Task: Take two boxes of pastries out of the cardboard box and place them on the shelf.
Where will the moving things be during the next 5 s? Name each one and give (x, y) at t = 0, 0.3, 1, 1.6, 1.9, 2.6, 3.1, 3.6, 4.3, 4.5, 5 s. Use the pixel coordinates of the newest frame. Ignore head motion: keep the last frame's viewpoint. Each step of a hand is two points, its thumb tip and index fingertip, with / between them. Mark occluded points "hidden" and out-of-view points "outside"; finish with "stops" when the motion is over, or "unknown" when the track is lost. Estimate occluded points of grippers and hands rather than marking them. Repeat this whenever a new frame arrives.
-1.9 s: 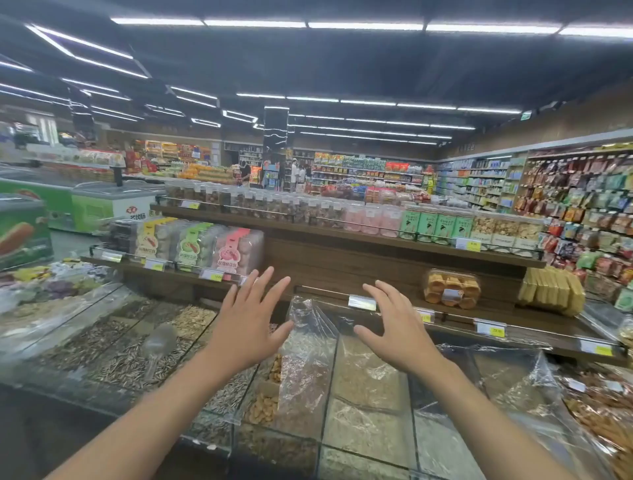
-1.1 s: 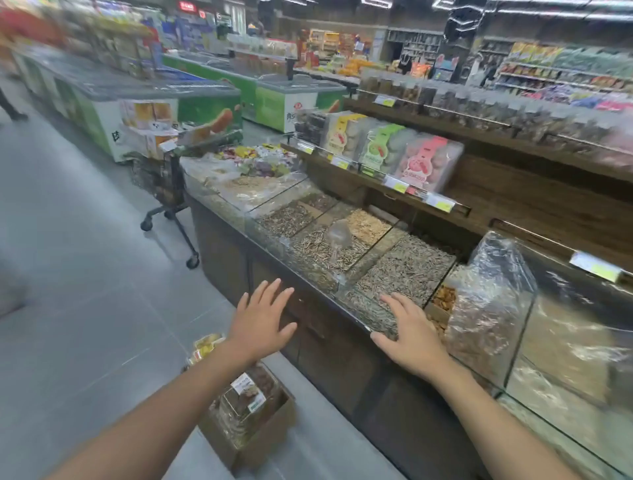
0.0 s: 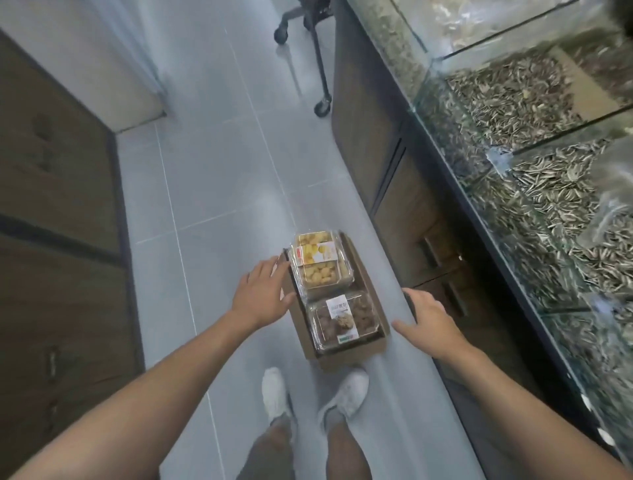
clear box of yellow cookies: (318, 260) (318, 260) (318, 259) (315, 262) (315, 262) (273, 281) (264, 296) (244, 297) (216, 239) (232, 242) (324, 421)
clear box of chocolate cookies: (343, 320) (343, 320) (340, 319) (342, 320) (341, 320) (339, 321) (337, 324) (340, 322) (347, 299) (385, 325) outside
left hand: (293, 292)/(286, 259) (299, 264)/(294, 238) (317, 248)/(307, 226) (315, 251)/(298, 241) (316, 255)/(305, 255) (268, 278)/(260, 278) (256, 292)/(245, 291) (231, 292)/(222, 290) (178, 242)/(203, 230) (184, 244)/(219, 222) outside/(307, 361)
right hand: (390, 320)/(403, 288) (371, 318)/(384, 295) (351, 314)/(376, 304) (353, 313)/(372, 305) (352, 314)/(370, 304) (349, 314)/(365, 309) (344, 322)/(356, 316) (351, 321)/(364, 317) (362, 312)/(386, 299) (403, 354)/(426, 330) outside

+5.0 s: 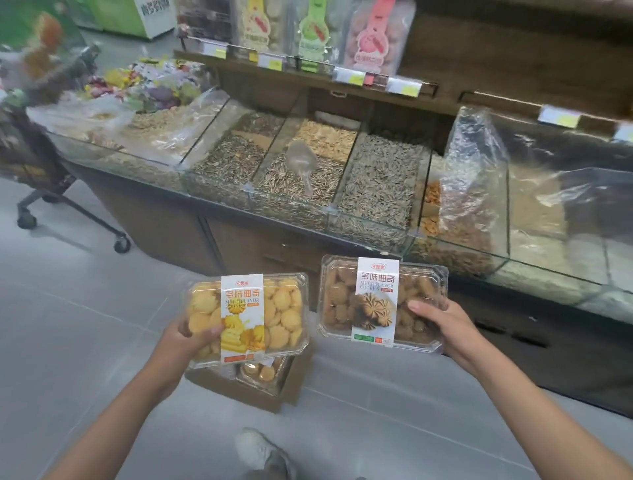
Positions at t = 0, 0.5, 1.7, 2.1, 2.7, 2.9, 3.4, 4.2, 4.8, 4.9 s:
clear box of yellow cookies: (246, 318) (498, 354) outside outside outside outside outside outside outside outside
clear box of chocolate cookies: (382, 302) outside outside outside outside outside outside outside outside outside
left hand: (225, 334)/(223, 314) (446, 352)/(402, 314) outside outside outside outside outside outside outside outside
right hand: (408, 311)/(401, 294) outside outside outside outside outside outside outside outside outside

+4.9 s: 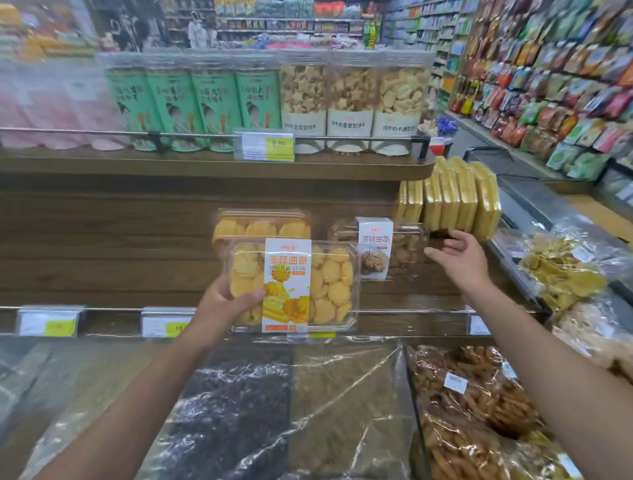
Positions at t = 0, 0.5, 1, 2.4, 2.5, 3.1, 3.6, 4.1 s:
clear box of yellow cookies: (292, 285) (368, 265) (371, 270) (332, 321) (332, 321) hidden hidden hidden
left hand: (268, 295)/(260, 278) (346, 274)/(329, 258) (347, 287)/(338, 275) (11, 477)/outside outside unknown
right hand: (424, 250)/(448, 234) (402, 280)/(412, 260) (404, 290)/(419, 268) (131, 415)/(158, 332) outside/(66, 387) unknown

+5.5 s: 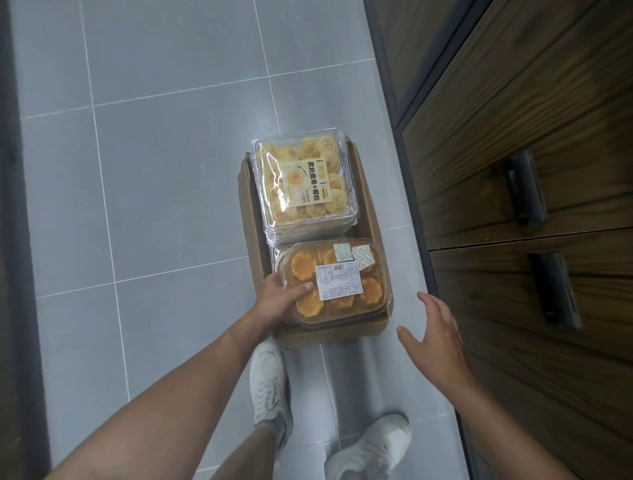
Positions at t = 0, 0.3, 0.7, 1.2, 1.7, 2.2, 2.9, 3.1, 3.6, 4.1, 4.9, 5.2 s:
clear tray of six golden cakes with two green stickers: (332, 281) (317, 285) (188, 312) (184, 318) (196, 313) (201, 310) (166, 318) (127, 318) hidden hidden hidden hidden
clear tray of six golden cakes with one green sticker: hidden hidden (321, 280) (316, 275) (312, 271) (313, 274) (325, 287) (343, 279) hidden hidden hidden hidden
left hand: (316, 286)/(293, 280) (295, 290)/(285, 286) (152, 339)/(160, 318) (157, 340)/(152, 322) (165, 328)/(164, 316) (173, 324)/(169, 311) (121, 339)/(123, 320) (29, 351)/(65, 313) unknown
right hand: (395, 327)/(416, 293) (395, 320)/(409, 290) (358, 299)/(368, 289) (345, 282)/(354, 290) (342, 260)/(349, 275) (339, 267)/(345, 283) (357, 293)/(359, 294) (391, 295)/(390, 294) unknown

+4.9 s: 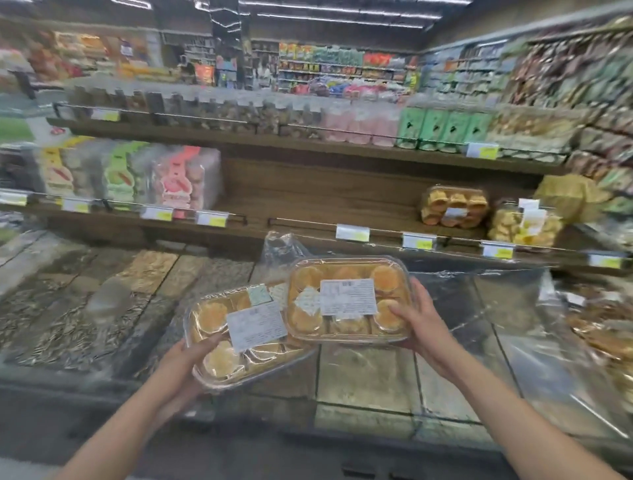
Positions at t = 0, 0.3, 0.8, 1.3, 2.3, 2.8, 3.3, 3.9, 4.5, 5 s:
clear tray of six golden cakes with two green stickers: (252, 331) (306, 286) (351, 245) (377, 233) (380, 221) (378, 221) (381, 221) stops
clear tray of six golden cakes with one green sticker: (349, 299) (390, 268) (426, 238) (448, 220) (469, 213) (462, 208) (453, 208) (459, 207) (457, 205) (469, 206)
left hand: (221, 341)/(227, 330) (282, 290)/(284, 286) (331, 244)/(333, 245) (363, 233)/(355, 233) (369, 222)/(356, 223) (366, 223)/(360, 225) (373, 219)/(362, 225) (371, 220)/(365, 221) stops
right hand: (386, 304)/(401, 278) (428, 273)/(447, 248) (473, 244)/(486, 226) (478, 212)/(476, 215) (488, 204)/(485, 211) (482, 202)/(480, 208) (464, 207)/(473, 209) (473, 209)/(475, 217) (459, 221)/(454, 201) (469, 222)/(466, 198)

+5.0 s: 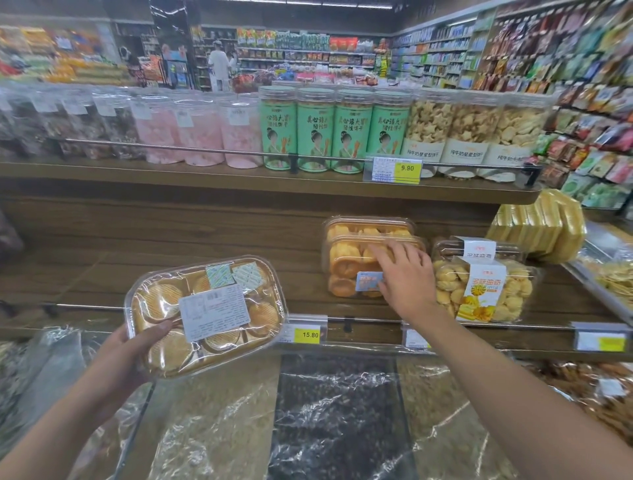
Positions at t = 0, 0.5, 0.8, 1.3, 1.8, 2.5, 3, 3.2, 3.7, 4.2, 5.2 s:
clear tray of six golden cakes with two green stickers: (207, 316) (207, 316) (207, 314) (289, 295) (357, 279) (374, 276) (372, 286) (377, 287) (377, 291) (377, 291) hidden
clear tray of six golden cakes with one green sticker: (375, 267) (375, 274) (376, 274) (375, 250) (375, 250) (375, 250) (375, 250) (375, 250) (375, 250) (375, 250) hidden
left hand: (171, 330)/(180, 317) (172, 328)/(181, 317) (169, 332)/(177, 308) (243, 306)/(262, 303) (261, 264)/(295, 299) (310, 277)/(320, 254) (306, 293)/(323, 271) (312, 297)/(328, 274) (309, 305)/(323, 282) (153, 394)/(159, 339) unknown
right hand: (383, 287)/(376, 249) (380, 288)/(375, 253) (379, 289)/(376, 253) (356, 333)/(358, 262) (405, 313)/(422, 264) (410, 281)/(425, 253) (404, 296)/(422, 263) (410, 298)/(425, 271) (407, 308)/(425, 272) (262, 365)/(272, 307) unknown

